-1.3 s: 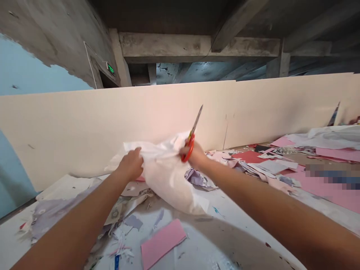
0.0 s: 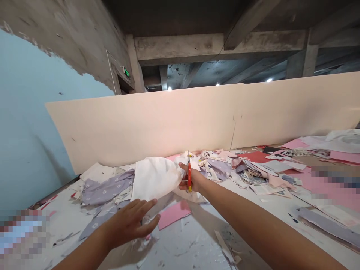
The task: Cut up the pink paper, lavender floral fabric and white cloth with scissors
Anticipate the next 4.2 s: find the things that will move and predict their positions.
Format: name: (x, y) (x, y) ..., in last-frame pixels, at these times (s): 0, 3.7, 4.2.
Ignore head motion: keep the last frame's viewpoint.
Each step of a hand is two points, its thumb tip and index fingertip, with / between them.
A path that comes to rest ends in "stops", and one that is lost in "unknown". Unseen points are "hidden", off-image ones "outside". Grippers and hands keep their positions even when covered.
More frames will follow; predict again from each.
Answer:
red and yellow handled scissors: (189, 173) (191, 196) (197, 189)
white cloth: (160, 178) (182, 171) (182, 170)
left hand: (145, 217)/(158, 215) (162, 176)/(156, 175) (156, 183)/(155, 177)
right hand: (179, 164)/(180, 172) (176, 205)/(188, 204) (185, 187)/(200, 199)

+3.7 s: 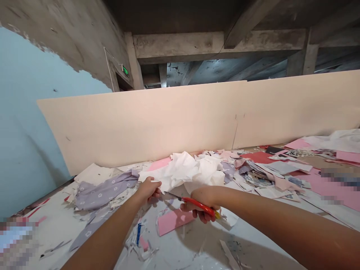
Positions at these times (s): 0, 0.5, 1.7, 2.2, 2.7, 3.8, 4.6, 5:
red and yellow handled scissors: (194, 202) (201, 195) (185, 200) (178, 189) hidden (185, 202) (178, 205) (178, 205)
left hand: (162, 179)/(155, 177) (155, 186)/(154, 180) (150, 186)/(146, 181) (143, 180)/(141, 174) (157, 176)/(154, 176) (152, 185)/(150, 181) (108, 178)/(106, 174) (86, 186)/(84, 184)
right hand: (178, 213)/(191, 211) (188, 192)/(204, 206) (174, 187)/(185, 215) (167, 181)/(176, 199) unknown

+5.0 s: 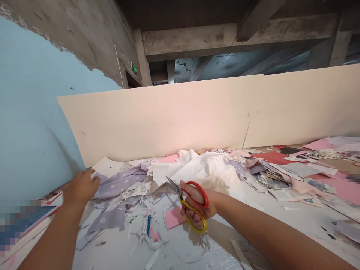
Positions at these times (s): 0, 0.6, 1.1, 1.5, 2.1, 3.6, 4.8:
red and yellow handled scissors: (187, 200) (187, 200) (185, 203) (184, 204) (186, 201) (196, 162) (224, 181)
white cloth: (196, 170) (199, 170) (199, 172) (200, 173) (200, 171) (188, 172) (205, 180)
left hand: (100, 176)/(99, 175) (163, 175)/(160, 191) (163, 177)/(158, 184) (164, 177)/(161, 185) (163, 180)/(160, 184) (164, 180)/(161, 179) (171, 175)/(171, 177)
right hand: (183, 180)/(183, 213) (182, 181)/(183, 211) (181, 184)/(178, 213) (180, 185)/(178, 214) (183, 181)/(181, 213) (193, 163)/(195, 163) (216, 192)/(221, 187)

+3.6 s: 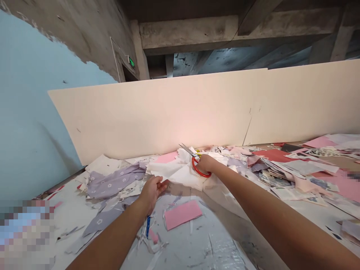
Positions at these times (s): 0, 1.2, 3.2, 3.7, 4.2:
red and yellow handled scissors: (196, 160) (228, 181) (201, 168) (209, 134) (231, 180)
white cloth: (188, 171) (207, 180) (206, 165) (195, 142) (195, 161)
left hand: (164, 179)/(160, 178) (171, 174)/(171, 176) (162, 153)/(164, 147) (163, 141)/(164, 137) (166, 176)/(166, 171)
right hand: (194, 162)/(196, 161) (220, 192)/(225, 187) (188, 171)/(191, 169) (200, 140)/(205, 138) (220, 182)/(230, 193)

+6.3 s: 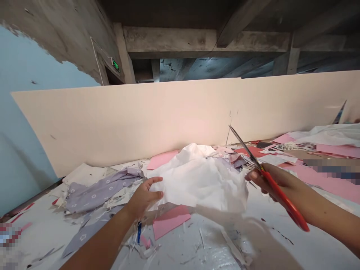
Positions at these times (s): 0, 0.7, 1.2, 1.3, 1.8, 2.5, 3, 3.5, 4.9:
red and yellow handled scissors: (264, 174) (184, 172) (188, 160) (193, 157) (214, 215) (205, 210) (203, 207) (201, 211) hidden
white cloth: (200, 181) (179, 173) (181, 174) (184, 175) (192, 171) (191, 169) (192, 170) stops
left hand: (164, 193)/(161, 179) (161, 193)/(161, 186) (163, 189)/(162, 180) (163, 189)/(162, 181) (165, 187)/(161, 174) (162, 184)/(158, 172) (162, 186)/(158, 175) stops
right hand: (247, 175)/(255, 184) (178, 178)/(185, 172) (181, 162)/(188, 163) (185, 158)/(192, 166) (201, 188)/(208, 233) (199, 181)/(197, 225) (198, 183)/(195, 218) (195, 187)/(194, 224) unknown

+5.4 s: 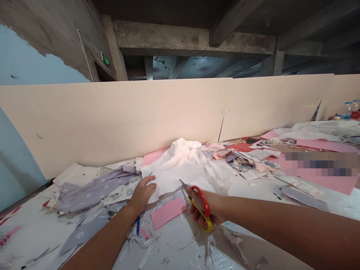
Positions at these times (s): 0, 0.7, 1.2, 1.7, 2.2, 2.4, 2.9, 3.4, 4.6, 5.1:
red and yellow handled scissors: (196, 202) (196, 200) (200, 197) (202, 200) (203, 200) (199, 196) (192, 193) (191, 193) (191, 195) (200, 191)
left hand: (155, 184)/(155, 178) (178, 187)/(174, 187) (181, 187)/(175, 188) (174, 184)/(174, 188) (173, 184)/(173, 188) (174, 184)/(173, 189) (173, 187)/(174, 190) (173, 188)/(174, 190) (177, 192)/(176, 192) (173, 191)/(174, 191)
right hand: (186, 186)/(191, 207) (193, 184)/(192, 207) (196, 180)/(193, 202) (201, 175)/(192, 211) (201, 175)/(194, 214) (196, 174)/(190, 210) (189, 171)/(184, 203) (189, 174)/(184, 200) (183, 180)/(185, 197) (191, 172)/(195, 202)

